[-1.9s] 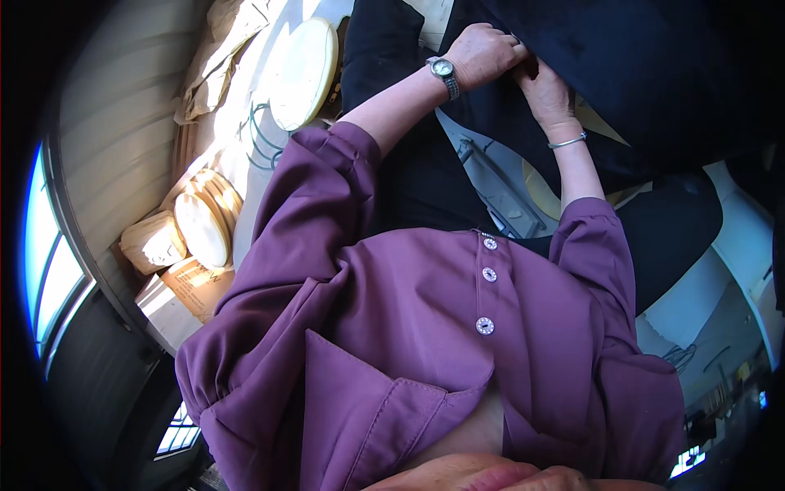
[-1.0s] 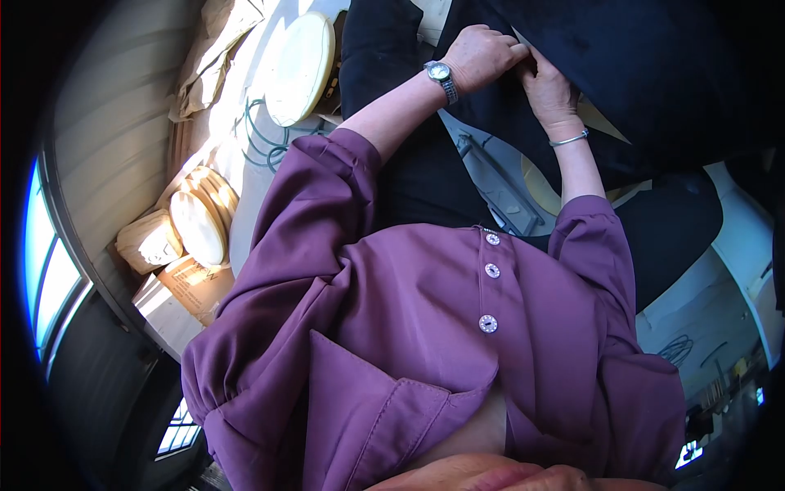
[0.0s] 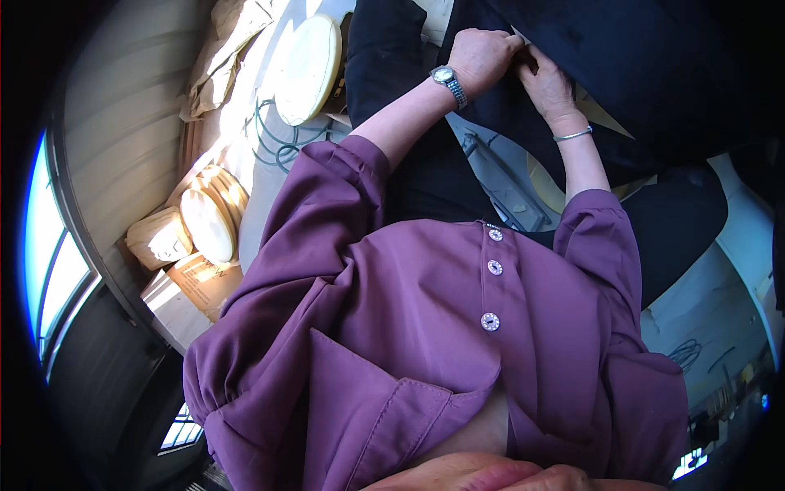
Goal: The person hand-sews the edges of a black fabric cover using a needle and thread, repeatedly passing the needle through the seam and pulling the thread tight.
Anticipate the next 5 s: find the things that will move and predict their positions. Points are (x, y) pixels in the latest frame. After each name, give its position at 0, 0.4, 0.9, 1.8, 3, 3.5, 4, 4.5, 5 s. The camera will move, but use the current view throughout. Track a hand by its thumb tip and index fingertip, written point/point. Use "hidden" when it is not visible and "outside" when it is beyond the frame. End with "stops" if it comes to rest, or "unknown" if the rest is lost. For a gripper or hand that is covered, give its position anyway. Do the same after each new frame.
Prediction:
sewing needle with black thread: hidden (513, 56) (494, 30) (505, 31) (510, 40) hidden hidden hidden hidden
left hand: (511, 51)/(515, 47) (482, 73)/(508, 52) (483, 30)/(482, 26) (492, 28)/(497, 27) (502, 35)/(501, 32) (491, 26)/(492, 25) stops
right hand: (517, 58)/(521, 42) (525, 65)/(520, 58) (525, 68)/(520, 60) (526, 73)/(518, 61) (520, 80)/(514, 62) (523, 80)/(516, 63) unknown

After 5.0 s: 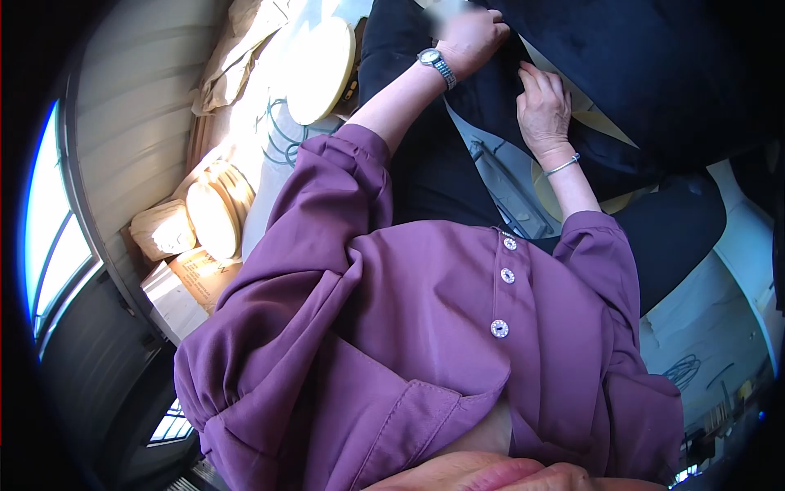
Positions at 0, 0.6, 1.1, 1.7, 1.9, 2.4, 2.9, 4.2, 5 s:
sewing needle with black thread: hidden hidden hidden (124, 401) (164, 408) (205, 452) hidden (517, 47) (516, 46)
left hand: (499, 38)/(501, 36) (522, 68)/(520, 63) (540, 76)/(549, 68) (134, 337)/(131, 343) (146, 388)/(148, 398) (183, 437)/(173, 421) outside (506, 43)/(508, 42) (503, 39)/(509, 41)
right hand: (523, 91)/(520, 71) (523, 93)/(526, 76) (520, 91)/(524, 81) (518, 45)/(530, 52) (507, 55)/(525, 62) (525, 59)/(529, 50) (520, 63)/(527, 60) stops

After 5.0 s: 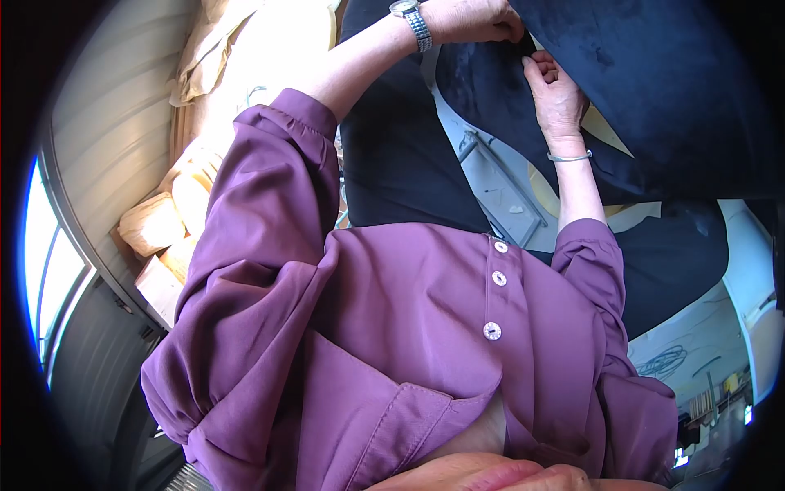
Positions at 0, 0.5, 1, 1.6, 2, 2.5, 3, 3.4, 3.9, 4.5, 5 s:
sewing needle with black thread: (524, 43) (525, 44) (533, 46) (521, 65) (510, 84) (125, 191) (484, 40) (525, 47) (528, 48) (543, 52) hidden
left hand: (509, 34)/(515, 35) (511, 35)/(515, 38) (516, 37)/(523, 30) (522, 69)/(542, 61) (511, 65)/(514, 62) (103, 203)/(104, 195) (455, 40)/(463, 34) (509, 35)/(515, 37) (516, 38)/(520, 41) (522, 47)/(535, 46) (536, 75)/(548, 71)
right hand: (523, 59)/(533, 61) (525, 59)/(534, 63) (528, 64)/(536, 62) (535, 71)/(545, 63) (516, 74)/(537, 70) (532, 73)/(535, 63) (532, 69)/(537, 65) (535, 72)/(535, 66) (533, 73)/(533, 66) (532, 60)/(541, 55) (552, 84)/(551, 69)

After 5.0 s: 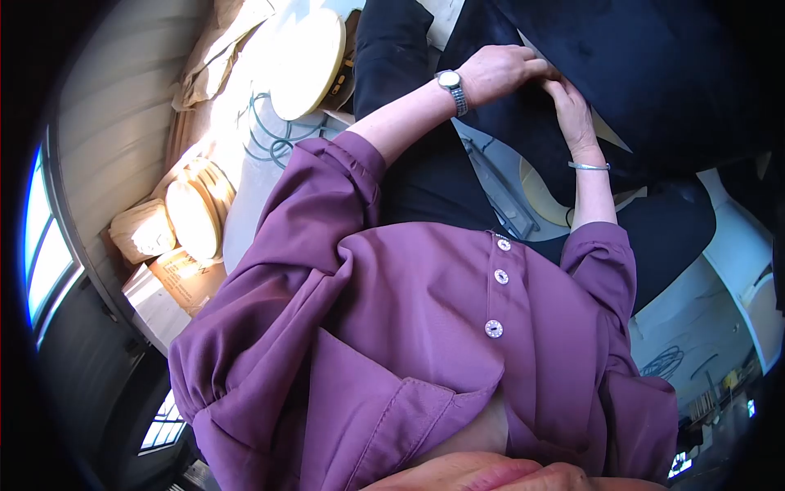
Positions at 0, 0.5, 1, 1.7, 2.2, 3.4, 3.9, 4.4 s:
left hand: (530, 71)/(540, 67) (158, 309)/(161, 324) outside (510, 50)/(513, 50) (504, 42)/(513, 47) (514, 52)/(527, 50) (530, 85)/(539, 81) (532, 76)/(546, 72)
right hand: (543, 79)/(541, 69) (530, 53)/(540, 47) (536, 63)/(540, 59) (519, 67)/(534, 68) (521, 65)/(533, 69) (524, 63)/(530, 61) (540, 80)/(542, 79) (547, 82)/(549, 80)

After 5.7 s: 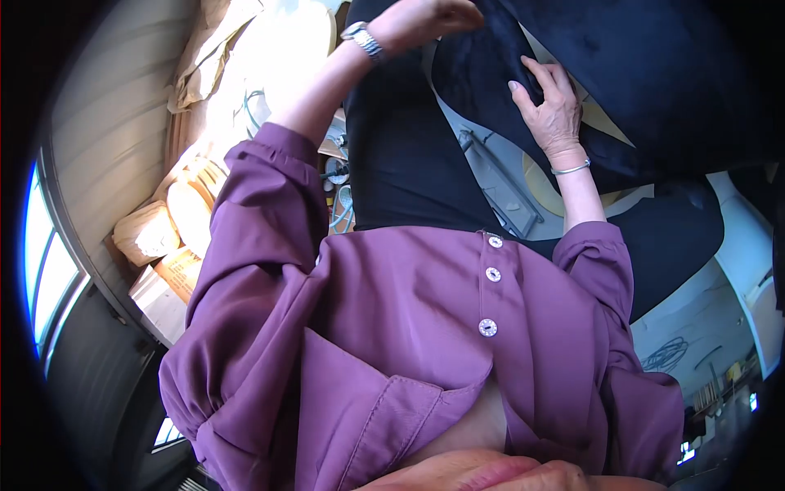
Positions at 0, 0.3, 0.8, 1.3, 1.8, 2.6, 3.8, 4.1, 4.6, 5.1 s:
sewing needle with black thread: hidden (521, 47) hidden hidden hidden (540, 68) (226, 52) (285, 34) (415, 26) (537, 53)
left hand: (465, 24)/(473, 22) (506, 37)/(515, 40) (512, 39)/(517, 41) (514, 38)/(518, 41) (522, 43)/(521, 38) (531, 70)/(538, 65) (205, 56)/(209, 58) (144, 77)/(148, 75) (444, 27)/(449, 32) (526, 63)/(527, 56)
right hand: (515, 84)/(524, 61) (518, 82)/(526, 64) (521, 78)/(529, 64) (520, 72)/(529, 63) (522, 64)/(528, 65) (552, 82)/(548, 69) (560, 79)/(551, 70) (525, 82)/(542, 65) (549, 85)/(549, 77) (546, 92)/(546, 78)

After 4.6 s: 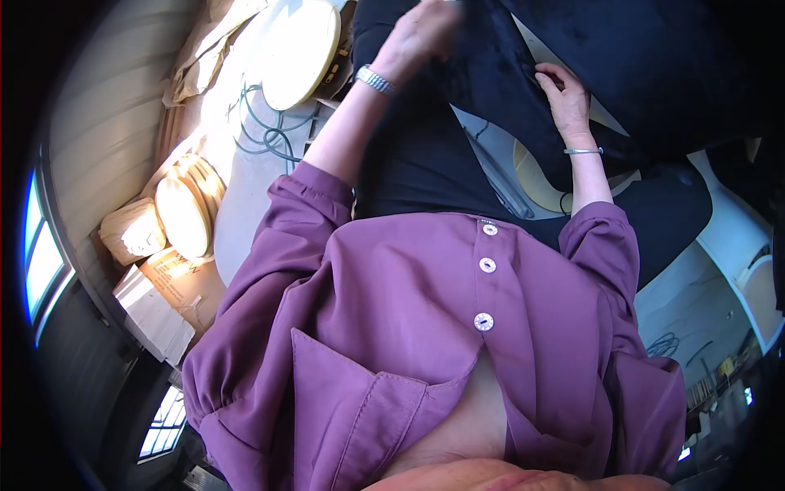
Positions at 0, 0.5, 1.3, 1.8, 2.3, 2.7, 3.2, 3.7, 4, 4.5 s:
sewing needle with black thread: (423, 17) (529, 46) hidden hidden hidden hidden hidden hidden hidden hidden
left hand: (450, 17)/(454, 22) (519, 55)/(520, 49) (284, 45)/(288, 47) (287, 85)/(289, 85) (190, 122)/(195, 115) (182, 132)/(194, 116) (215, 415)/(225, 406) (587, 207)/(621, 180) (626, 114)/(652, 102) outside
right hand: (540, 75)/(539, 68) (537, 82)/(537, 70) (536, 81)/(539, 66) (536, 81)/(540, 69) (535, 80)/(539, 68) (539, 85)/(544, 70) (538, 115)/(541, 89) (539, 113)/(544, 89) (541, 113)/(545, 91) (546, 110)/(552, 87)

